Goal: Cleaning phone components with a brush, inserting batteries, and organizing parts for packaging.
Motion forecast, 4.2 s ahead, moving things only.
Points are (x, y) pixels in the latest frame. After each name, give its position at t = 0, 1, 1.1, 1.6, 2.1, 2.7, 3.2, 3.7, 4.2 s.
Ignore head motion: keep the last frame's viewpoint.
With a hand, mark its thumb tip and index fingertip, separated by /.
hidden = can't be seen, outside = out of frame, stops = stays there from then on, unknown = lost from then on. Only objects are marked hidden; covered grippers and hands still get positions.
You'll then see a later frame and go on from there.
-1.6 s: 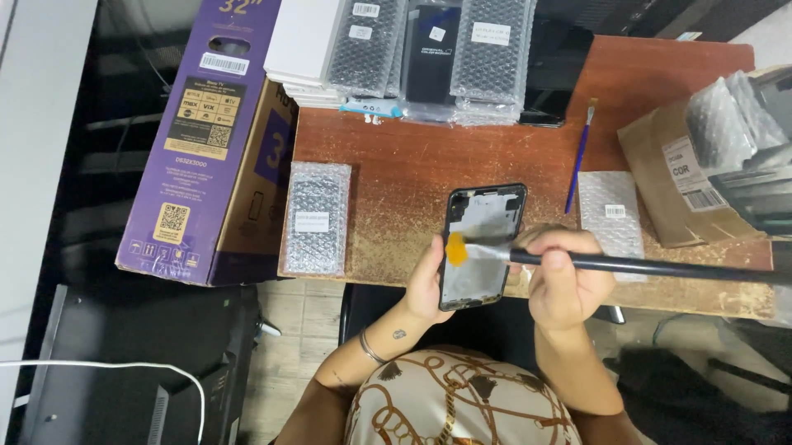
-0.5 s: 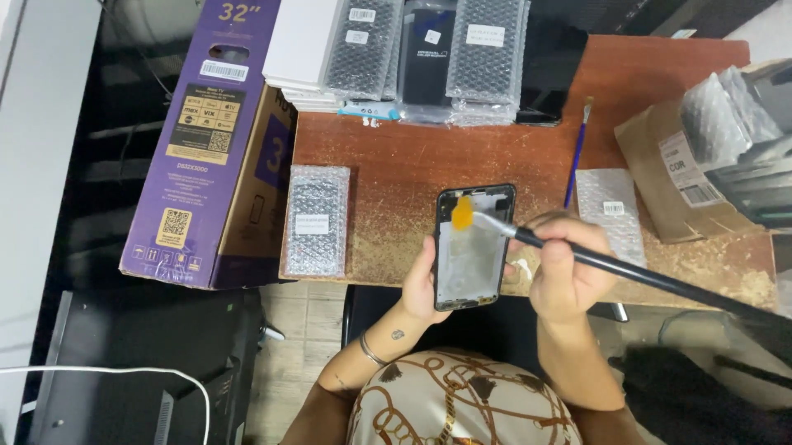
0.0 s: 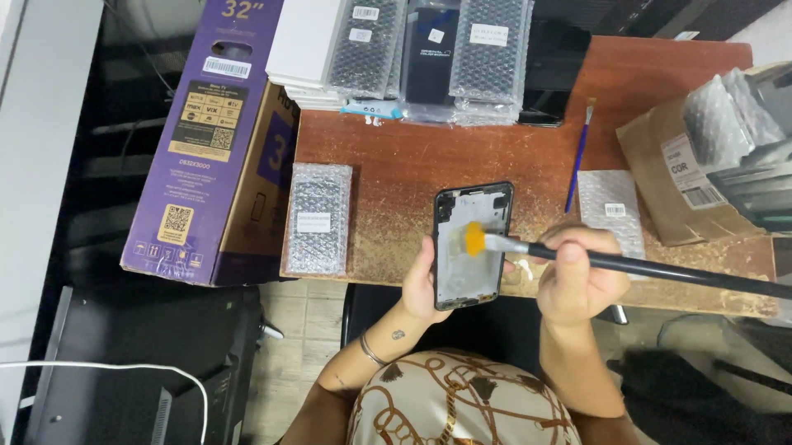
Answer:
black phone without screen: (470, 245) (455, 213) (457, 214) (470, 228) (447, 222) (444, 237) (433, 222) (431, 222) (438, 223)
large black brush with yellow bristles: (631, 266) (602, 298) (607, 295) (615, 277) (633, 241) (585, 205) (608, 299) (557, 325) (557, 302)
left hand: (424, 234)/(493, 224) (412, 197)/(470, 177) (415, 202)/(471, 180) (423, 211)/(488, 195) (405, 218)/(465, 188) (448, 222)/(453, 207) (447, 229)/(438, 188) (448, 229)/(431, 189) (390, 218)/(445, 190)
right hand: (576, 243)/(560, 242) (534, 281)/(523, 277) (541, 280)/(530, 275) (568, 260)/(560, 249) (590, 234)/(576, 250) (550, 228)/(551, 251) (570, 265)/(582, 275) (501, 296)/(509, 293) (500, 278)/(504, 279)

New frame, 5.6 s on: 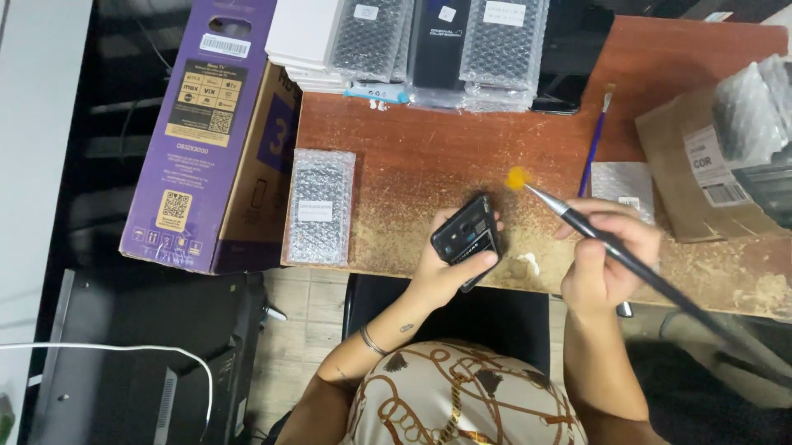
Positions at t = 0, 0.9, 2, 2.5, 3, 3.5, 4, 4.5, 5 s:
black phone without screen: (468, 239) (448, 235) (447, 257) (449, 186) (455, 187) (495, 206) (512, 217) (517, 225) (466, 228)
large black brush with yellow bristles: (631, 265) (576, 205) (547, 182) stops
bubble wrap sleeve with barcode label: (622, 198) (622, 198) (612, 237) (539, 247) (526, 244) (517, 241) (528, 237) (528, 232) (458, 228)
left hand: (479, 249)/(477, 217) (469, 244)/(459, 207) (437, 242)/(439, 217) (432, 192)/(395, 144) (447, 193)/(406, 151) (491, 215)/(459, 166) (529, 270)/(511, 193) (530, 262)/(529, 214) (453, 213)/(454, 188)
right hand: (589, 230)/(597, 225) (556, 203)/(567, 224) (568, 259)/(641, 226) (495, 284)/(581, 210) (498, 277)/(555, 211) (487, 277)/(547, 209) (487, 264)/(553, 213) (481, 252)/(549, 208) (446, 251)/(487, 191)

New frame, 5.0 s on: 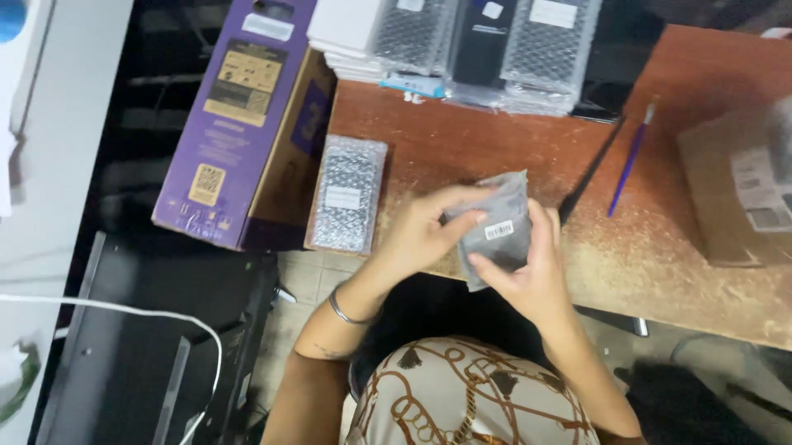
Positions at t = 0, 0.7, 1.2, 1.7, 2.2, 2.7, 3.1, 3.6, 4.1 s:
bubble wrap sleeve with barcode label: (495, 231) (334, 195) (369, 167) (370, 173) (376, 177) (398, 185) stops
left hand: (485, 215)/(488, 190) (334, 153)/(320, 133) (401, 203)/(374, 138) (393, 210)/(367, 152) (397, 215)/(372, 157) (412, 206)/(380, 149) (786, 236)/outside (773, 205)/outside outside
right hand: (472, 253)/(518, 197) (353, 214)/(369, 230) (417, 222)/(429, 238) (590, 262)/(585, 268) outside outside (787, 195)/outside outside outside

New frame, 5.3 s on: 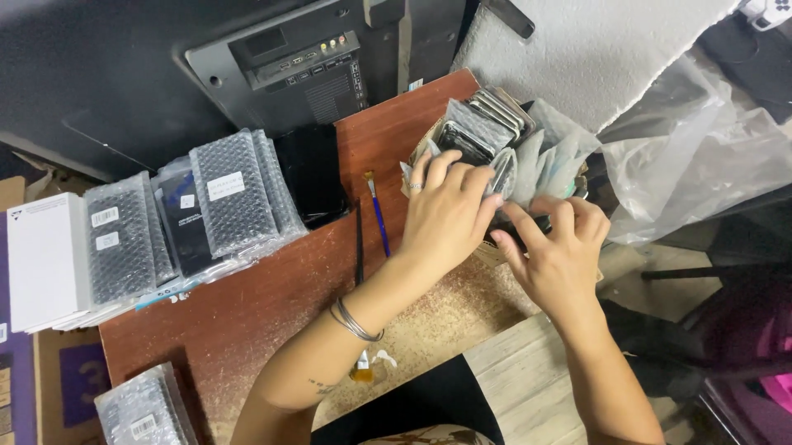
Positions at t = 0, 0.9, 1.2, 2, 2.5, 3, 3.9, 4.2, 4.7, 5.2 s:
bubble wrap sleeve with white label: (501, 176) (511, 191) (515, 194) (481, 218) (477, 202) (483, 181) (253, 392) (303, 358) (340, 368) (288, 398)
silver phone frame: hidden hidden hidden hidden hidden (473, 163) (298, 341) (229, 380) (249, 377) (235, 389)
thin grey and black phone plate: hidden hidden hidden hidden hidden hidden (285, 353) (219, 389) (238, 385) (222, 400)
left hand: (496, 198)/(489, 179) (491, 203)/(484, 195) (491, 216)/(485, 200) (483, 231)/(482, 213) (497, 221)/(472, 212) (423, 160)/(421, 161) (235, 383)/(237, 379) (186, 408)/(175, 439) (213, 416)/(213, 399) (215, 433)/(185, 387)
right hand: (495, 232)/(510, 208) (501, 232)/(512, 211) (503, 232)/(505, 205) (507, 231)/(514, 235) (502, 232)/(508, 231) (504, 241)/(549, 199) (395, 291)/(394, 300) (423, 293)/(421, 313) (446, 327)/(487, 312) (405, 365)/(433, 313)

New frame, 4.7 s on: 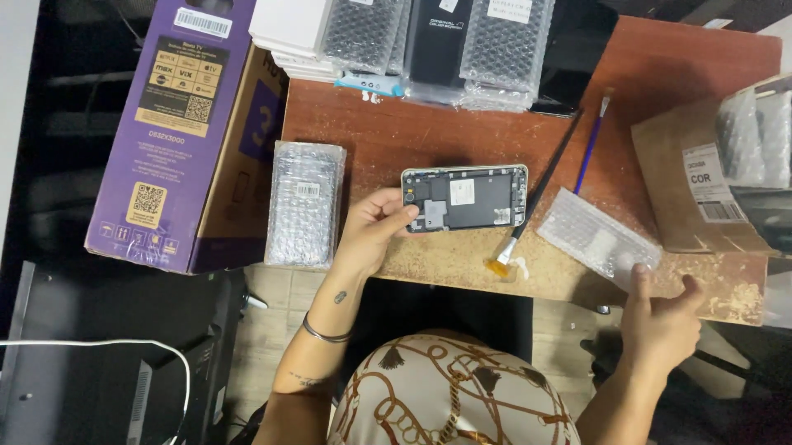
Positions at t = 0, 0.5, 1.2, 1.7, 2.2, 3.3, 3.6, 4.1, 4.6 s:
large black brush with yellow bristles: (537, 193) (537, 193) (537, 193) (537, 193) (537, 193) (537, 193) (537, 193) (537, 193) (556, 198)
silver phone frame: (464, 199) (458, 201) (474, 212) (473, 208) (464, 216) (460, 201) (449, 202) (346, 209) (414, 243)
thin grey and black phone plate: (467, 199) (462, 200) (475, 210) (476, 183) (480, 155) stops
blue-green circuit board: hidden hidden hidden (445, 204) (436, 212) (431, 200) (446, 204) (458, 172) (432, 182)
left hand: (415, 212)/(418, 199) (422, 226)/(407, 172) (438, 221)/(429, 180) (431, 224)/(419, 182) (420, 234)/(410, 189) (414, 223)/(405, 182) (403, 223)/(392, 185) (273, 206)/(307, 179) (340, 200)/(414, 191)
right hand: (646, 268)/(685, 279) (601, 275)/(654, 249) (478, 243)/(478, 203) (492, 188)/(492, 185) (498, 133)/(501, 137) (460, 233)/(461, 218) (484, 217)/(481, 216) (495, 195)/(485, 191) (539, 214)/(564, 202)

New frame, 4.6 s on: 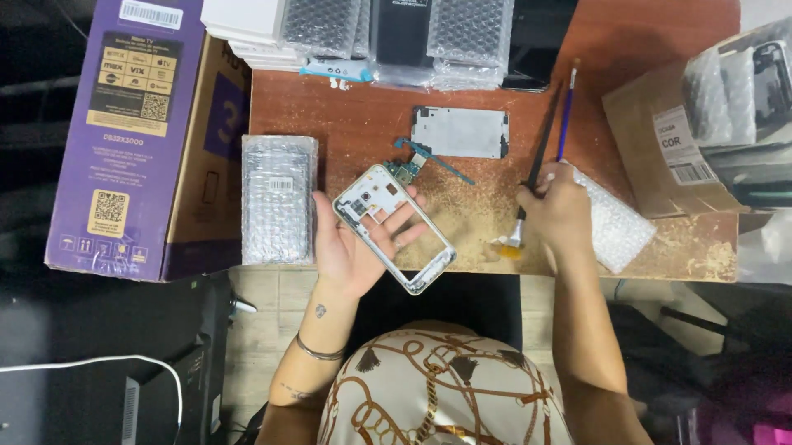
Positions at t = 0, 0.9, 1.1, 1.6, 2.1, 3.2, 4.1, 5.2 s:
large black brush with yellow bristles: (533, 173) (589, 286) (605, 271) (743, 350) outside (787, 205) (763, 192) (784, 198)
silver phone frame: (394, 229) (439, 230) (442, 220) (549, 253) (600, 269) (594, 267) (583, 266) (582, 268)
left hand: (312, 191)/(389, 176) (384, 190)/(455, 166) (396, 193)/(457, 159) (521, 190)/(585, 211) (574, 199)/(644, 225) (598, 248)/(608, 203) (571, 233)/(591, 200) (562, 227)/(593, 208)
right hand: (518, 191)/(541, 177) (528, 245)/(557, 251) (558, 241)/(587, 244) (689, 317)/(714, 323) outside (615, 220)/(623, 215) (615, 218)/(620, 219) (612, 218)/(617, 213)

